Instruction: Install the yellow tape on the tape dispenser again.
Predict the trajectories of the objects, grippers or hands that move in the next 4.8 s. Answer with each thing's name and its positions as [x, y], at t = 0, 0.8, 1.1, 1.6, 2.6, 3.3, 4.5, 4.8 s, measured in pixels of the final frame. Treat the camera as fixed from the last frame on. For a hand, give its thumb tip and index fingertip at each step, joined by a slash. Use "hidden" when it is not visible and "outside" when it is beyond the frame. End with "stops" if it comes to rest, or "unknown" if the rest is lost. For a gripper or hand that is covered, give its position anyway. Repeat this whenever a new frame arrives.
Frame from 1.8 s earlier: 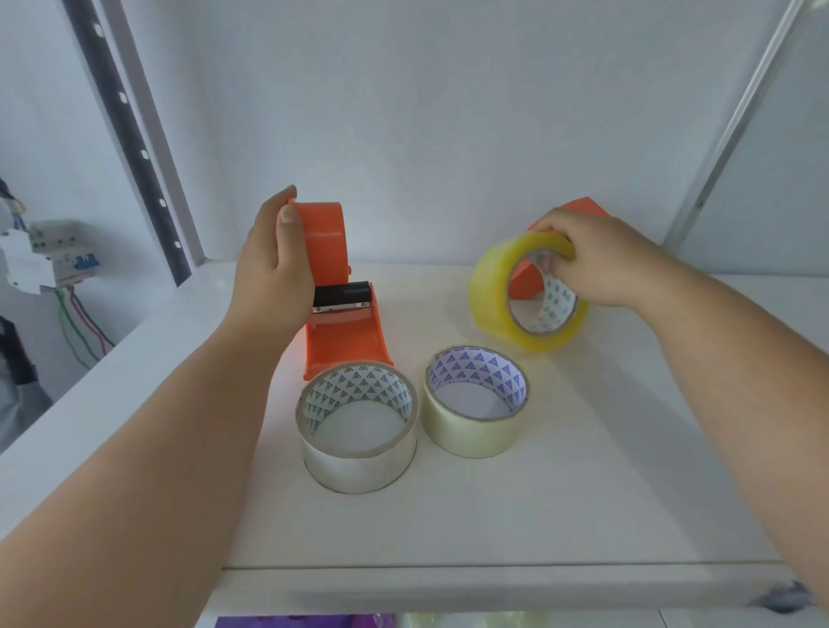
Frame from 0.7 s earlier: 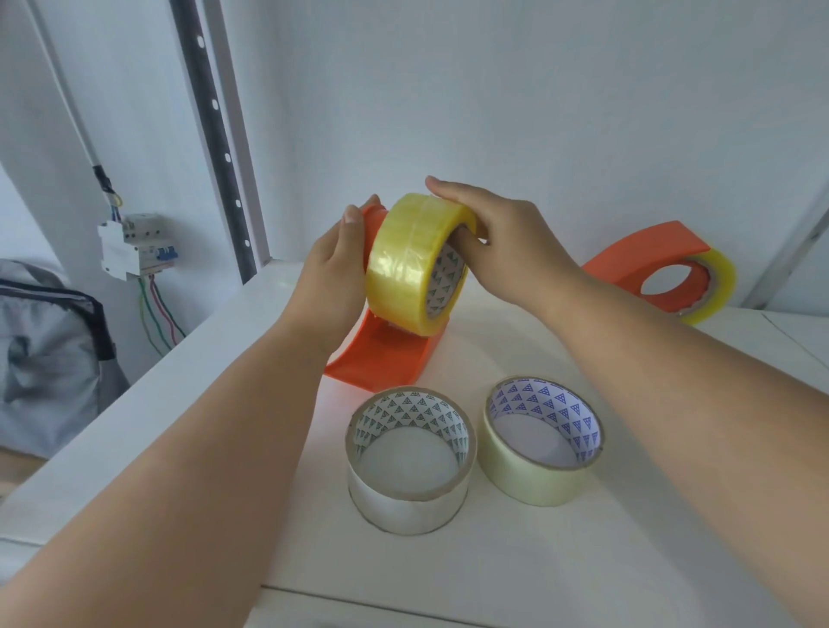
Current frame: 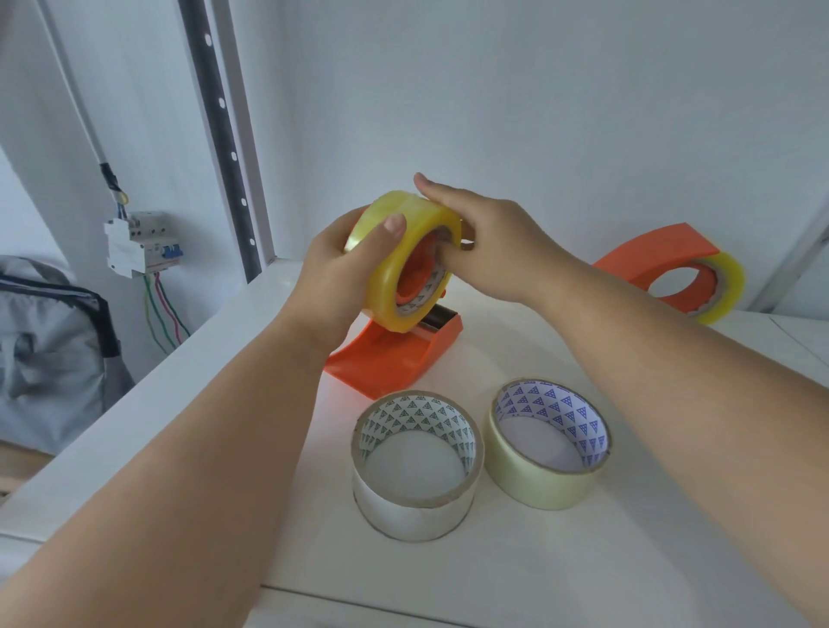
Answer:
yellow tape roll: [404, 260] [390, 280] [392, 295] [393, 296] [403, 290] [404, 284] [419, 292] [420, 292]
orange tape dispenser: [395, 334] [409, 329] [418, 332] [423, 335] [435, 337] [435, 333] [452, 341] [454, 341]
left hand: [400, 218]/[405, 215] [354, 206]/[369, 246] [351, 206]/[369, 242] [411, 240]/[389, 228] [369, 228]/[385, 224] [385, 219]/[377, 211] [380, 232]/[385, 236] [380, 237]/[388, 226]
right hand: [432, 240]/[414, 178] [427, 279]/[419, 226] [452, 262]/[432, 254] [474, 341]/[474, 274] [480, 347]/[474, 302] [468, 359]/[474, 295] [464, 335]/[496, 310] [473, 325]/[495, 310]

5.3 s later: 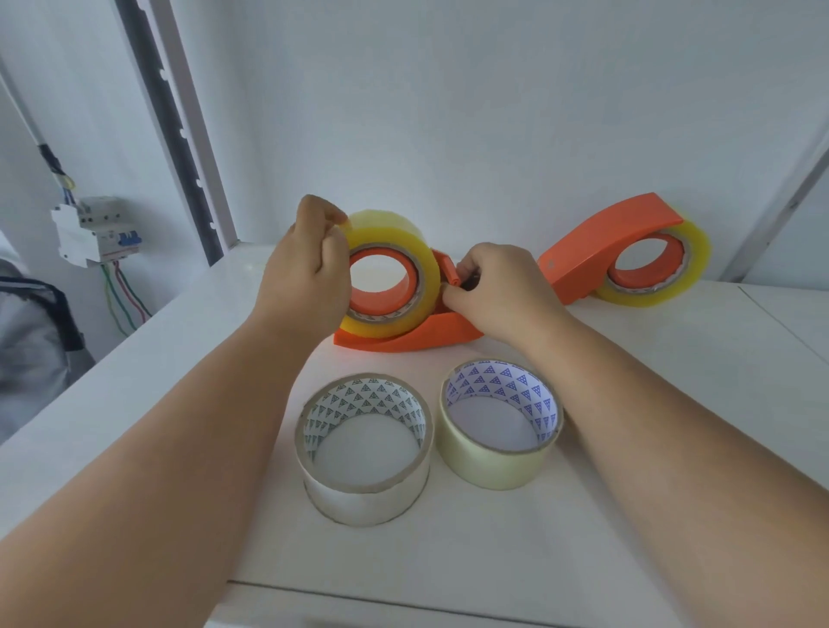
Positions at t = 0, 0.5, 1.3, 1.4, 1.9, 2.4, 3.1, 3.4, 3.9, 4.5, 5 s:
yellow tape roll: [380, 276] [377, 279] [378, 277] [379, 276] [372, 277] [375, 277] [373, 278] [370, 277] [372, 279] [410, 289] [420, 306]
orange tape dispenser: [414, 321] [414, 323] [415, 326] [416, 325] [412, 323] [411, 327] [413, 323] [413, 323] [414, 325] [451, 335] [459, 334]
left hand: [325, 230]/[340, 223] [380, 228]/[362, 204] [368, 221]/[361, 205] [370, 220]/[362, 206] [361, 219]/[355, 207] [370, 222]/[364, 203] [362, 230]/[357, 209] [357, 228]/[363, 209] [368, 220]/[358, 215] [378, 260]/[407, 225] [512, 243]/[450, 238]
right hand: [444, 284]/[454, 284] [444, 282]/[452, 280] [432, 305]/[449, 285] [431, 307]/[450, 286] [443, 285]/[447, 281] [454, 300]/[452, 293] [509, 266]/[484, 276] [509, 276]/[482, 292] [476, 277]/[472, 272] [544, 305]/[531, 311] [501, 263]/[483, 256]

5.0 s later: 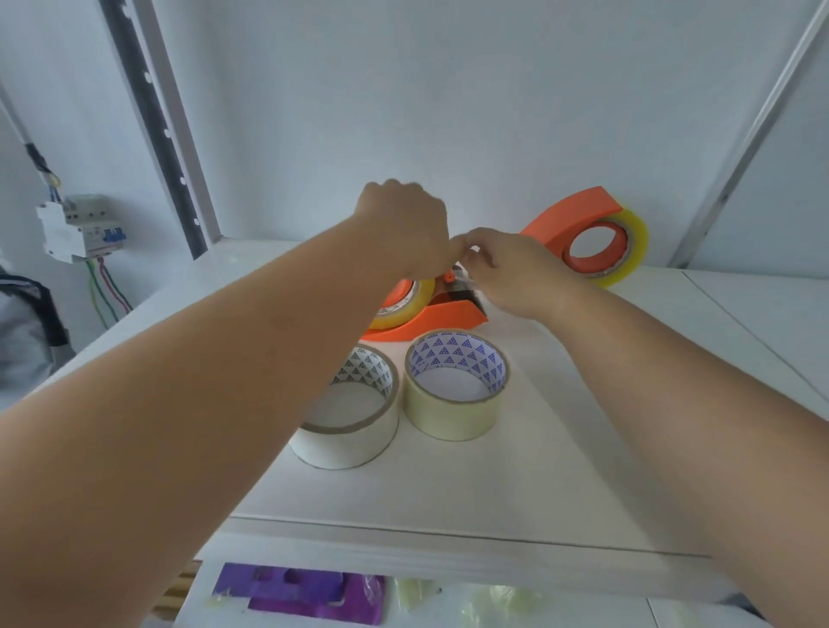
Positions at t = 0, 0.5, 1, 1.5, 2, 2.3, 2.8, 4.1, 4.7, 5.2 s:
yellow tape roll: [391, 287] [380, 290] [371, 270] [372, 275] [385, 290] [385, 294] [384, 297] [349, 266] [355, 263] [368, 258]
orange tape dispenser: [427, 312] [420, 316] [416, 313] [418, 307] [421, 311] [423, 312] [422, 312] [406, 282] [408, 251] [410, 227]
left hand: [471, 229]/[418, 226] [430, 247]/[418, 246] [374, 203]/[420, 219] [426, 206]/[383, 215] [450, 230]/[433, 224] [448, 236]/[434, 231] [449, 235]/[426, 236] [320, 208]/[348, 215] [306, 194]/[342, 225] [320, 192]/[357, 245]
right hand: [462, 247]/[448, 243] [470, 265]/[463, 268] [509, 279]/[519, 287] [527, 280]/[504, 260] [464, 244]/[459, 238] [462, 252]/[452, 243] [465, 255]/[454, 251] [500, 256]/[469, 254] [445, 216]/[427, 219] [448, 188]/[455, 181]

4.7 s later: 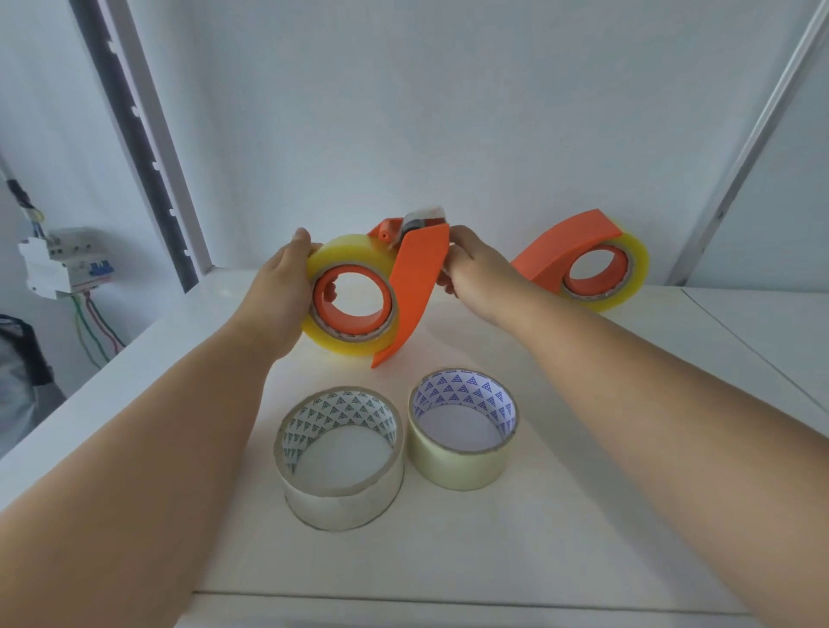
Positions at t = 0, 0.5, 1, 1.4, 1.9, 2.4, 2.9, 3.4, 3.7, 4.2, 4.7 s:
yellow tape roll: [352, 297] [366, 291] [378, 280] [391, 273] [437, 297] [448, 302] [435, 300] [426, 301] [427, 300] [426, 304] [428, 307]
orange tape dispenser: [407, 282] [408, 258] [408, 240] [411, 217] [420, 235] [410, 264] [400, 272] [378, 292] [380, 291] [374, 303] [370, 307]
left hand: [300, 228]/[338, 258] [315, 227]/[354, 277] [315, 228]/[367, 263] [318, 235]/[386, 244] [372, 279]/[391, 309] [312, 242]/[329, 251] [372, 258]/[384, 244] [372, 268]/[366, 269] [379, 284]/[350, 277] [273, 271]/[278, 253] [225, 279]/[230, 295]
right hand: [444, 247]/[425, 249] [446, 218]/[453, 212] [439, 234]/[441, 250] [412, 212]/[440, 229] [442, 274]/[451, 228] [426, 294]/[410, 246] [375, 303]/[383, 259] [331, 235]/[378, 269] [350, 208]/[367, 259] [346, 267]/[369, 269] [373, 300]/[361, 279]

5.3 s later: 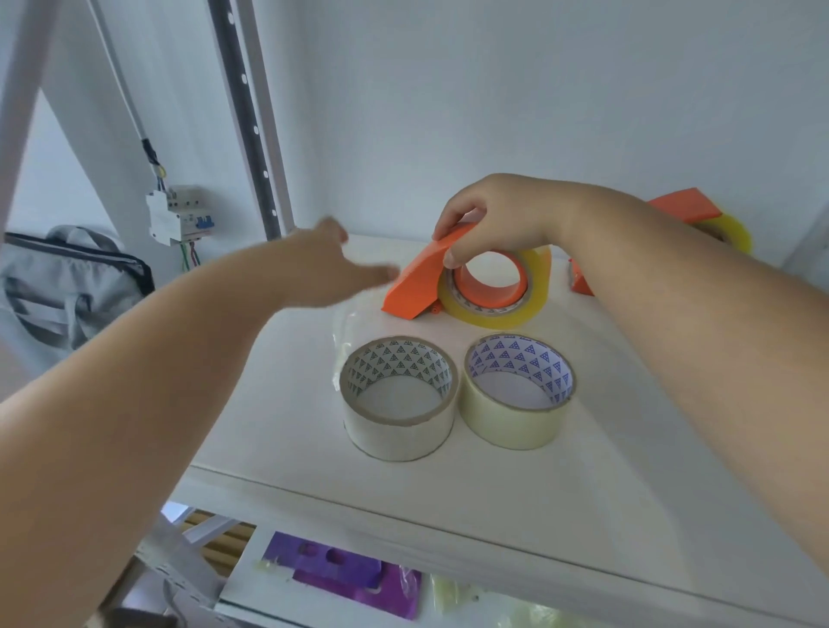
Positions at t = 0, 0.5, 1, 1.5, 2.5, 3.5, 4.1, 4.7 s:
yellow tape roll: [494, 273] [496, 272] [496, 270] [525, 270] [518, 298] [539, 301] [588, 309] [730, 332]
orange tape dispenser: [437, 267] [438, 266] [439, 263] [468, 260] [466, 292] [488, 294] [534, 297] [660, 317]
left hand: [396, 270]/[339, 238] [336, 285]/[328, 288] [308, 279]/[303, 280] [312, 272]/[317, 283] [388, 310]/[416, 291] stops
right hand: [440, 260]/[431, 242] [445, 259]/[431, 240] [451, 260]/[432, 237] [482, 264]/[460, 241] [422, 293]/[417, 287] [462, 301]/[434, 286] [520, 318]/[479, 297] [637, 339]/[590, 322]

